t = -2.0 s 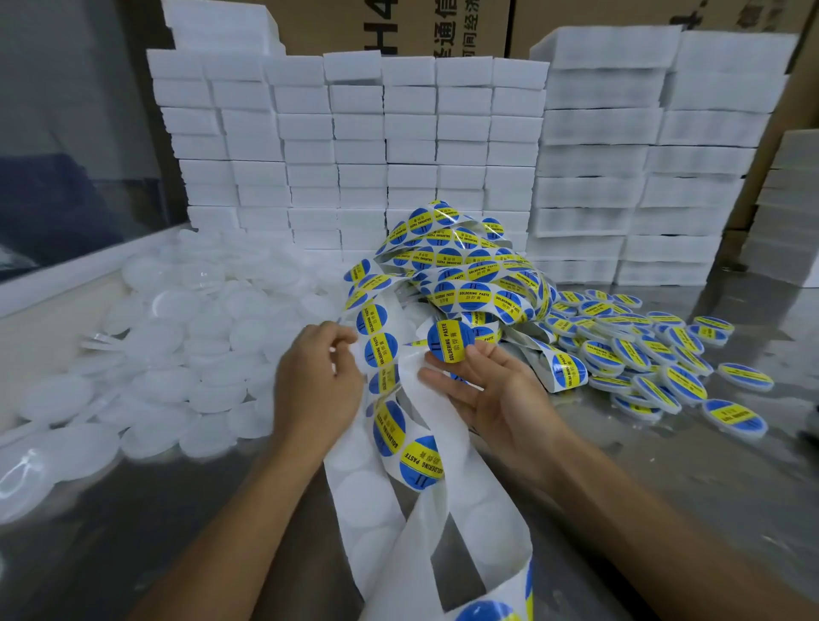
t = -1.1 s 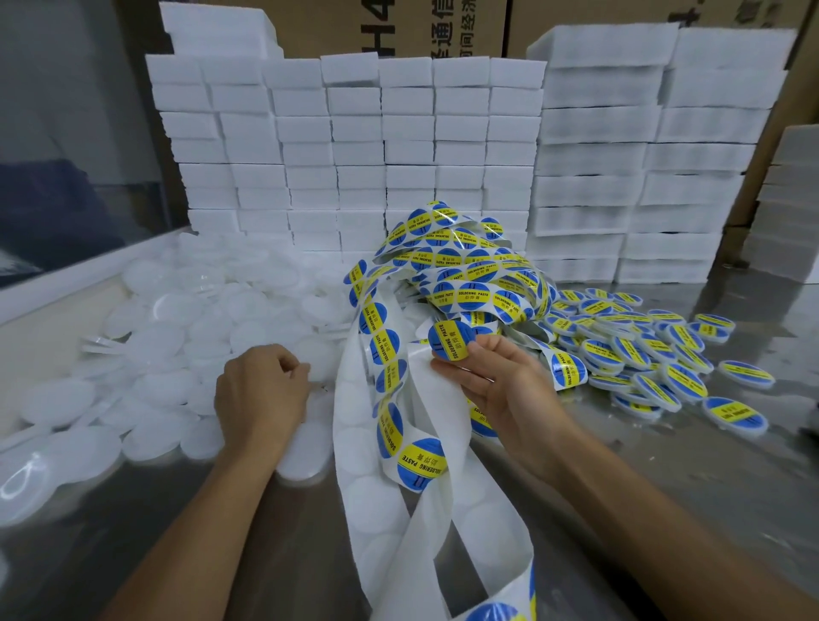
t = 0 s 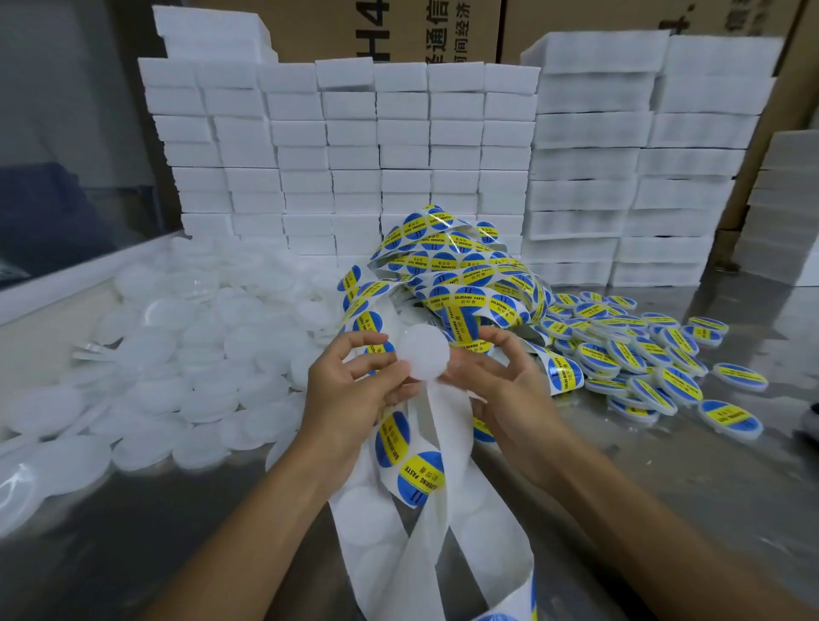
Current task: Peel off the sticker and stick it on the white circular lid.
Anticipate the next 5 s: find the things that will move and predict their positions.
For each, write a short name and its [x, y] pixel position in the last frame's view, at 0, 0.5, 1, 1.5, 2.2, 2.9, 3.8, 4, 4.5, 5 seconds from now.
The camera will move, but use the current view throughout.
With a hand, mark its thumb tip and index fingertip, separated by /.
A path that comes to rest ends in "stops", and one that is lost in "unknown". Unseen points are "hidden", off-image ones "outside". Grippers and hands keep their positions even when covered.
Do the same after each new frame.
round blue and yellow sticker: [466, 325] [435, 346] [425, 349] [419, 351] [442, 357] [439, 357] [437, 364] [437, 378] [448, 352] [482, 368]
white circular lid: [422, 351] [416, 350] [422, 351] [417, 351] [438, 358] [437, 357] [436, 364] [437, 378] [447, 352] [482, 369]
left hand: [404, 366]/[390, 342] [402, 361]/[392, 346] [404, 362]/[396, 348] [397, 360]/[391, 344] [427, 382]/[429, 347] [426, 382]/[424, 351] [413, 378]/[426, 344] [409, 370]/[422, 353] [440, 372]/[418, 362] [405, 405]/[409, 354]
right hand: [444, 363]/[465, 335] [456, 353]/[442, 353] [454, 355]/[440, 354] [446, 361]/[438, 355] [433, 374]/[451, 355] [433, 367]/[438, 344] [431, 376]/[439, 339] [436, 366]/[458, 370] [454, 353]/[463, 337] [487, 334]/[489, 353]

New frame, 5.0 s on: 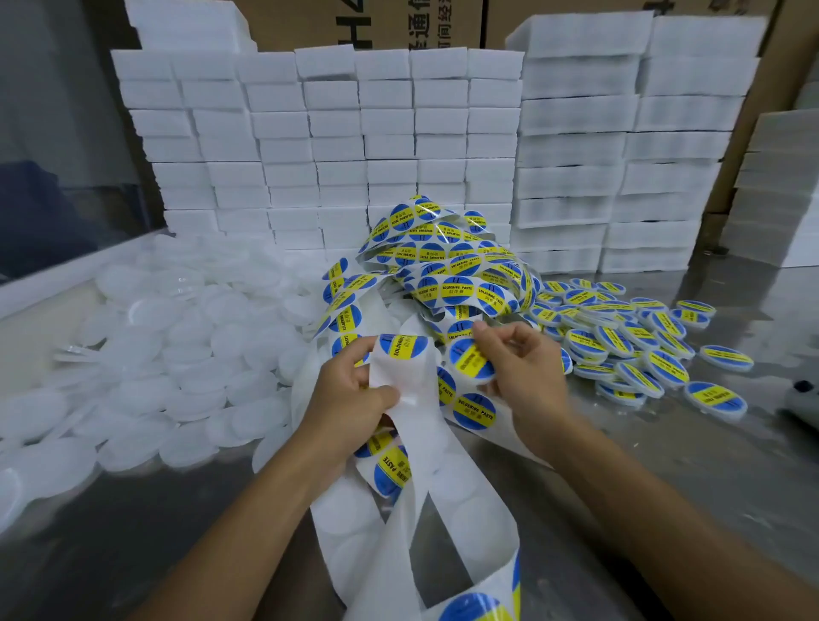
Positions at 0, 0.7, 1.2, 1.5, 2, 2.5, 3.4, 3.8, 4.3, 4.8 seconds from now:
long backing strip of blue and yellow stickers: [412, 391] [399, 389] [403, 416] [403, 412] [405, 392] [426, 413] stops
white circular lid: [468, 359] [517, 342] [555, 329] stops
round blue and yellow sticker: [403, 346] [402, 347] [408, 351] [411, 353] [443, 325] [403, 357] [414, 363] [446, 334] [440, 338] [442, 302]
white circular lid: hidden hidden hidden hidden hidden hidden hidden hidden [240, 373] [331, 353]
left hand: [393, 397]/[396, 346] [390, 409]/[389, 326] [407, 386]/[429, 382] [402, 388]/[413, 382] [405, 390]/[386, 384] [368, 341]/[386, 357] [286, 343]/[299, 329] [299, 380]/[302, 364] [253, 375]/[259, 374] [334, 338]/[348, 331]
right hand: [474, 323]/[476, 342] [517, 323]/[523, 303] [415, 370]/[416, 358] [431, 363]/[427, 360] [458, 338]/[454, 333] [425, 375]/[419, 359] [428, 359]/[429, 370] [458, 333]/[459, 342] [453, 337]/[455, 345] [434, 331]/[449, 313]

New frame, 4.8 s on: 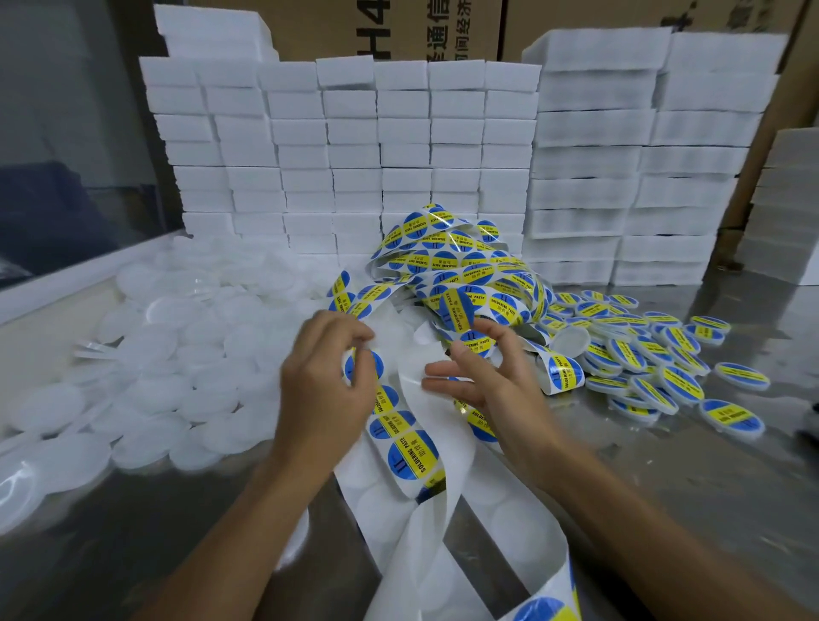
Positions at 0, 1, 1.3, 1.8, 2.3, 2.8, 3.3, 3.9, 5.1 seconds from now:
long backing strip of blue and yellow stickers: [438, 416] [438, 416] [438, 416] [438, 416] [438, 416] [438, 416] [438, 416] [438, 416] [456, 426]
round blue and yellow sticker: [457, 311] [487, 308] [431, 343] [427, 352] [430, 356] [441, 351] [450, 361] [434, 377] [589, 328]
white circular lid: [346, 359] [426, 359] [422, 356] [426, 354] [429, 356] [437, 351] [446, 361] [434, 377] [589, 331]
left hand: [348, 344]/[362, 336] [411, 369]/[402, 355] [408, 363]/[399, 348] [409, 362]/[400, 350] [412, 365]/[400, 350] [432, 369]/[423, 347] [443, 389]/[449, 349] [418, 368]/[429, 349] [448, 421]/[432, 395]
right hand: [448, 340]/[463, 322] [497, 321]/[500, 325] [445, 348]/[444, 351] [442, 352]/[442, 359] [442, 355]/[443, 362] [431, 367]/[449, 334] [436, 360]/[448, 369] [437, 359]/[447, 365] [587, 338]/[613, 329]

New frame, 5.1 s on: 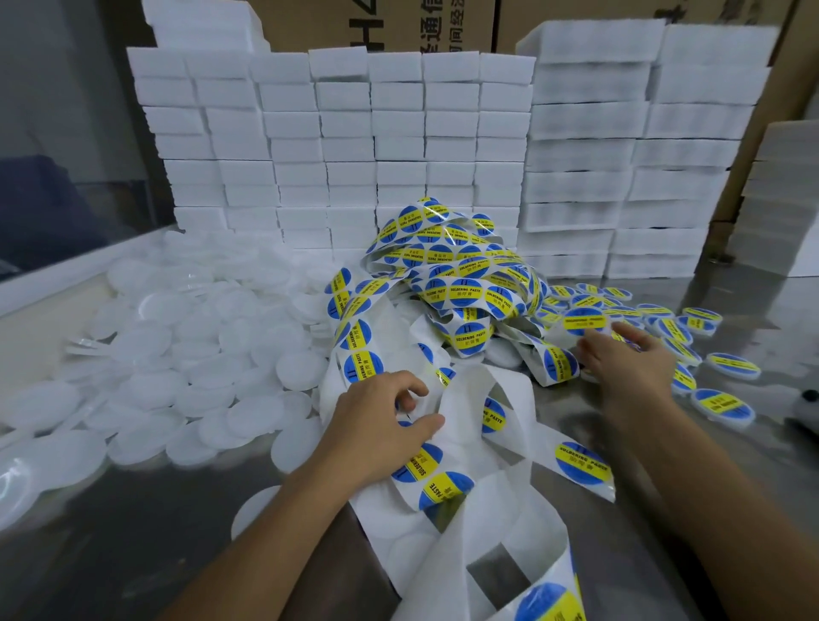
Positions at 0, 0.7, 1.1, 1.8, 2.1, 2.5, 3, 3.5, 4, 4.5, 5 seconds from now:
long backing strip of blue and yellow stickers: [454, 416] [458, 415] [465, 366] [439, 406] [431, 400] [432, 391] [412, 402] stops
round blue and yellow sticker: [493, 415] [472, 357] [459, 320] [430, 337] [427, 347] [467, 321] [429, 347] [435, 359] [433, 359] [452, 302] [451, 330]
white circular lid: hidden hidden hidden hidden hidden hidden hidden hidden [275, 376] [377, 341] [420, 351]
left hand: [445, 413]/[429, 388] [442, 414]/[437, 424] [439, 361]/[437, 379] [426, 356]/[430, 365] [419, 357]/[417, 378] [421, 369]/[417, 386] [353, 348]/[356, 363] [310, 375]/[302, 369] [315, 379]/[304, 390] [379, 324]/[384, 345] [410, 364]/[404, 352]
right hand: [581, 330]/[607, 321] [460, 360]/[461, 384] [434, 377]/[454, 294] [437, 354]/[435, 342] [435, 361]/[442, 367] [479, 330]/[476, 335] [440, 358]/[438, 351] [442, 359]/[437, 356] [445, 357]/[444, 353] [440, 351]/[456, 304] [451, 349]/[460, 339]

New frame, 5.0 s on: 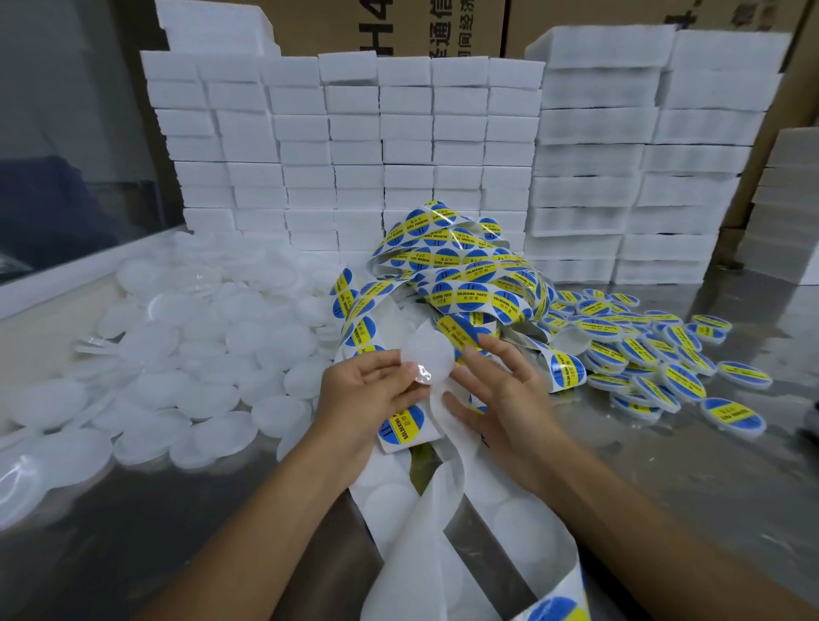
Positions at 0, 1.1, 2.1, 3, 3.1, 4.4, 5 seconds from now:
long backing strip of blue and yellow stickers: [433, 416] [433, 416] [433, 416] [433, 416] [433, 416] [433, 416] [435, 397]
round blue and yellow sticker: [458, 334] [430, 354] [432, 346] [445, 350] [452, 371] [522, 332] hidden
white circular lid: [426, 355] [427, 355] [430, 347] [442, 352] [449, 371] [522, 334] hidden
round blue and yellow sticker: hidden hidden hidden hidden hidden [452, 383] [437, 370]
left hand: [416, 368]/[410, 356] [415, 359]/[401, 347] [427, 369]/[413, 364] [437, 365]/[427, 370] [446, 370]/[437, 379] [437, 415]/[420, 384] [413, 401]/[431, 372]
right hand: [458, 353]/[467, 344] [450, 361]/[446, 355] [434, 366]/[437, 341] [437, 359]/[444, 342] [447, 353]/[458, 361] [539, 338]/[539, 329] [569, 330]/[566, 318]

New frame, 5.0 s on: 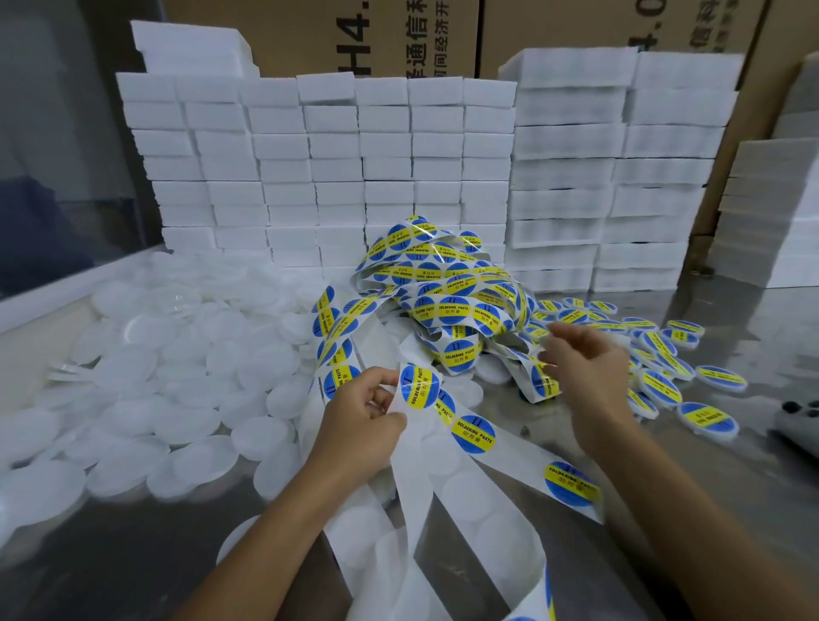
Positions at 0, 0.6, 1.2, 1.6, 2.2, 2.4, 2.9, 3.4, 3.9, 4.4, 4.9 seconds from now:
long backing strip of blue and yellow stickers: [415, 416] [419, 423] [418, 429] [408, 403] [414, 442] stops
round blue and yellow sticker: [420, 385] [418, 369] [412, 375] [448, 356] [423, 366] [420, 375] [420, 366] [446, 346] [438, 350] [408, 359] [402, 362]
white circular lid: hidden hidden hidden hidden hidden hidden [241, 381] [344, 372] [384, 369] [402, 364] [400, 364]
left hand: [396, 418]/[414, 388] [410, 406]/[421, 379] [408, 396]/[431, 387] [388, 400]/[395, 377] [370, 377]/[379, 363] [286, 382]/[276, 350] [268, 370]/[264, 379] [347, 355]/[363, 348] [367, 368]/[364, 355] [386, 370]/[379, 358] [384, 369]/[377, 358]
right hand: [548, 341]/[544, 329] [427, 385]/[428, 364] [420, 387]/[421, 365] [460, 360]/[459, 359] [437, 375]/[428, 364] [431, 384]/[423, 368] [430, 381]/[423, 373] [446, 365]/[448, 361] [445, 367]/[450, 361] [429, 375]/[423, 365] [428, 373]/[418, 369]

